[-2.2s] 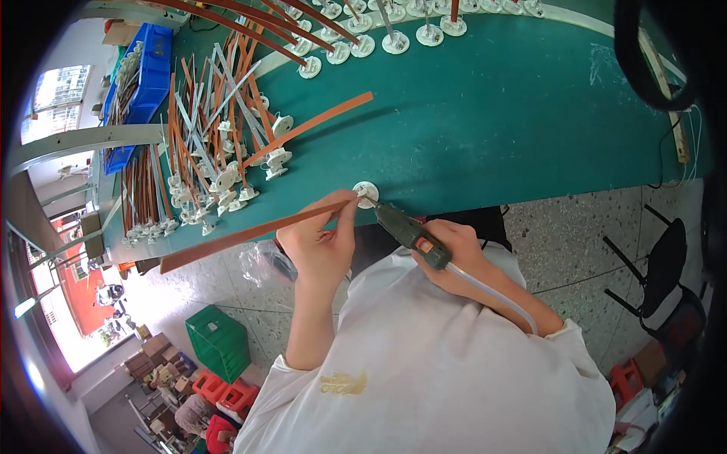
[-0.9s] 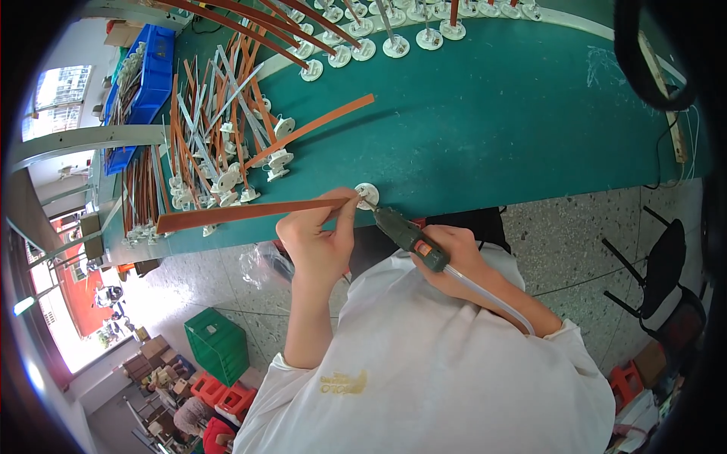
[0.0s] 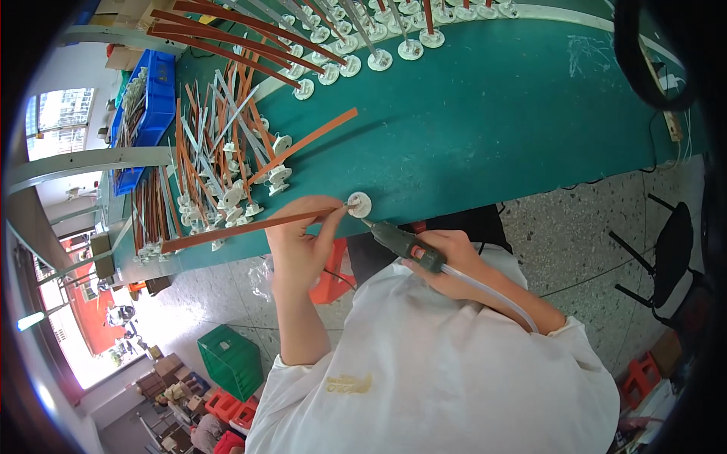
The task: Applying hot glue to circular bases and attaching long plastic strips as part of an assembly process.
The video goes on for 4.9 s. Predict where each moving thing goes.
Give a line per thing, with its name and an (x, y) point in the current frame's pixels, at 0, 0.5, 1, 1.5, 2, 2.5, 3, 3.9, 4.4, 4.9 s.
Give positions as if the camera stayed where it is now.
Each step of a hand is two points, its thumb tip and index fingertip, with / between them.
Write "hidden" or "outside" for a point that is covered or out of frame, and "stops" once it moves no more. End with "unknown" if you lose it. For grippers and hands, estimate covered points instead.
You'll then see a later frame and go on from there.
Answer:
dark green hot glue gun: (406, 244) (416, 232) (412, 242) (419, 243) (420, 243) (421, 242) (421, 240) (425, 244) (551, 154) (601, 126)
long strip on round white base: (261, 225) (252, 201) (259, 206) (269, 219) (307, 268) (280, 252) (275, 248) (339, 286) (356, 295) (117, 303)
left hand: (336, 209)/(336, 203) (329, 204)/(328, 196) (341, 201)/(336, 197) (356, 203)/(352, 200) (361, 209)/(358, 208) (359, 208)/(356, 202) (359, 208)/(356, 206) (360, 218)/(361, 214) (356, 227)/(357, 218) (127, 258)/(124, 254)
right hand: (406, 265)/(412, 253) (421, 253)/(428, 246) (419, 259)/(422, 250) (428, 258)/(429, 246) (428, 256)/(429, 246) (431, 255)/(436, 251) (431, 255)/(434, 251) (436, 259)/(444, 253) (539, 176)/(530, 164) (592, 134)/(588, 124)

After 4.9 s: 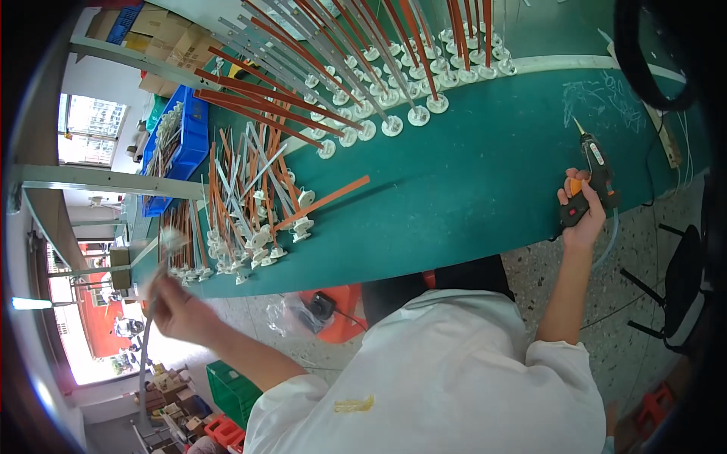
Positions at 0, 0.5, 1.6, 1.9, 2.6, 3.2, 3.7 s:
dark green hot glue gun: (593, 173) (591, 174) (600, 171) (603, 171) (548, 203) (424, 285) (415, 279)
long strip on round white base: (149, 312) (436, 32) (454, 37) stops
long strip on round white base: hidden hidden hidden (216, 219) (194, 251) (283, 278) (282, 272)
left hand: (163, 277)/(160, 273) (467, 94)/(461, 93) (281, 226)/(274, 210) (235, 240)/(225, 235) (245, 252)/(243, 252) (358, 255)/(353, 250) (362, 253)/(358, 249)
right hand: (584, 181)/(581, 173) (581, 182)/(577, 176) (593, 182)/(586, 176) (596, 176)/(591, 172) (535, 224)/(528, 216) (428, 299)/(430, 290) (419, 294)/(427, 289)

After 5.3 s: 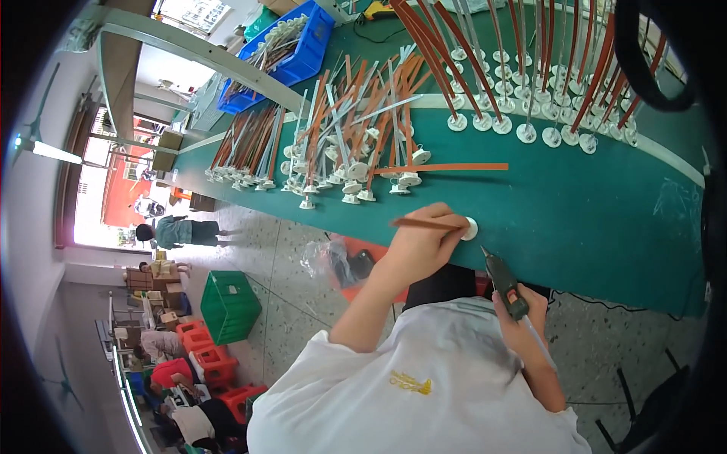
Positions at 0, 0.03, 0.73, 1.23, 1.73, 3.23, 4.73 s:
dark green hot glue gun: (505, 284) (508, 285) (512, 276) (497, 280) (491, 282) (480, 283) (663, 252)
long strip on round white base: (432, 225) (425, 215) (391, 206) (404, 227) (398, 223) (416, 214) (595, 55)
left hand: (456, 232)/(460, 226) (456, 230)/(460, 224) (461, 221)/(457, 219) (469, 233)/(472, 227) (466, 233)/(468, 229) (467, 231)/(470, 228) (597, 126)/(589, 107)
right hand: (497, 297)/(506, 299) (499, 297)/(509, 299) (505, 290)/(515, 292) (494, 293)/(502, 294) (489, 294)/(500, 296) (485, 305)/(493, 293) (660, 255)/(652, 249)

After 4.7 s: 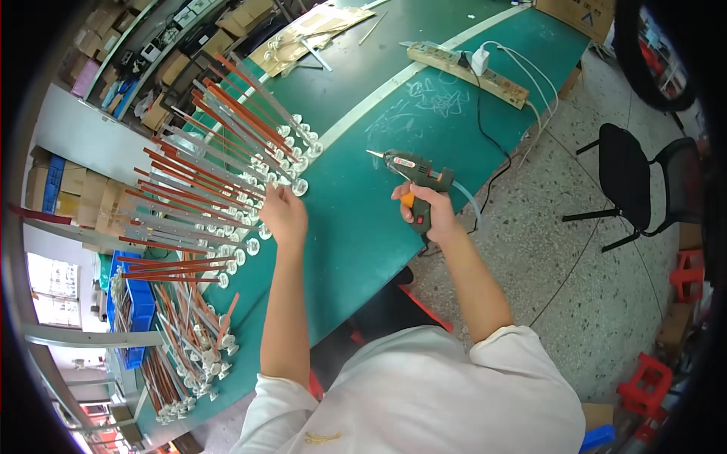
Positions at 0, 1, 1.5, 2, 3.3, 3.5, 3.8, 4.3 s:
dark green hot glue gun: (418, 177) (397, 188) (390, 190) (390, 196) (309, 352) stops
long strip on round white base: (239, 152) (270, 180) (287, 195) stops
long strip on round white base: hidden hidden (192, 338) (192, 346) (233, 374) (229, 367) stops
left hand: (285, 187)/(274, 181) (213, 369)/(203, 356) (205, 343)/(206, 348) (194, 352)/(198, 351) (266, 337)/(266, 339) stops
right hand: (416, 183)/(407, 190) (406, 195)/(396, 203) (400, 196)/(392, 204) (396, 201)/(387, 208) (318, 358)/(319, 353) stops

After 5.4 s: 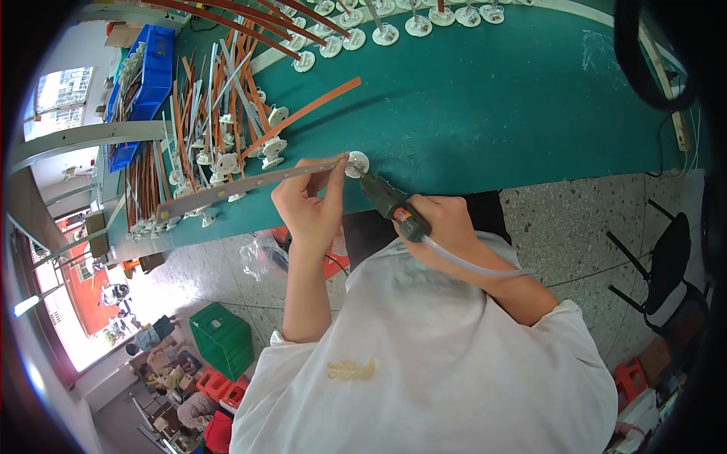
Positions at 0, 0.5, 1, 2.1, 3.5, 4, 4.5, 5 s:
dark green hot glue gun: (393, 204) (435, 192) (441, 200) (422, 204) (417, 203) (419, 206) (642, 135) (653, 132)
long strip on round white base: (254, 183) (233, 150) (263, 212) (254, 186) (258, 184) (261, 188) (321, 135) outside
left hand: (340, 163)/(340, 159) (330, 167)/(332, 157) (347, 171)/(349, 170) (354, 163)/(350, 162) (361, 164)/(358, 162) (355, 164)/(353, 164) (406, 97)/(403, 88) (518, 13)/(515, 12)
right hand: (401, 221)/(411, 219) (425, 211)/(435, 216) (430, 218)/(442, 223) (421, 223)/(428, 217) (418, 223)/(425, 217) (419, 221)/(432, 222) (608, 127)/(597, 126) (621, 114)/(612, 109)

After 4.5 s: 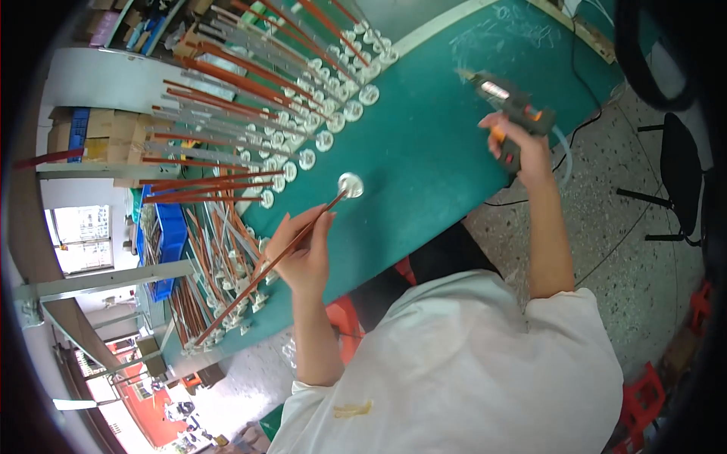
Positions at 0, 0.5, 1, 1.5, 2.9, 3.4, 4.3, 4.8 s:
dark green hot glue gun: (511, 110) (532, 91) (530, 89) (523, 92) (453, 119) stops
long strip on round white base: (276, 261) (337, 101) (322, 84) (316, 76) (339, 176) (428, 8) (388, 19) (371, 25)
left hand: (319, 213)/(314, 208) (379, 83)/(377, 83) (385, 93)/(358, 87) (355, 187)/(342, 173) (353, 249)/(343, 244) (354, 248)/(344, 243) (355, 245)/(346, 241) (350, 238)/(342, 235)
right hand: (499, 122)/(491, 128) (513, 94)/(504, 97) (512, 96)/(502, 98) (514, 96)/(508, 100) (402, 135)/(396, 133) (414, 57)/(420, 49) (385, 67)/(392, 53) (475, 109)/(483, 95)

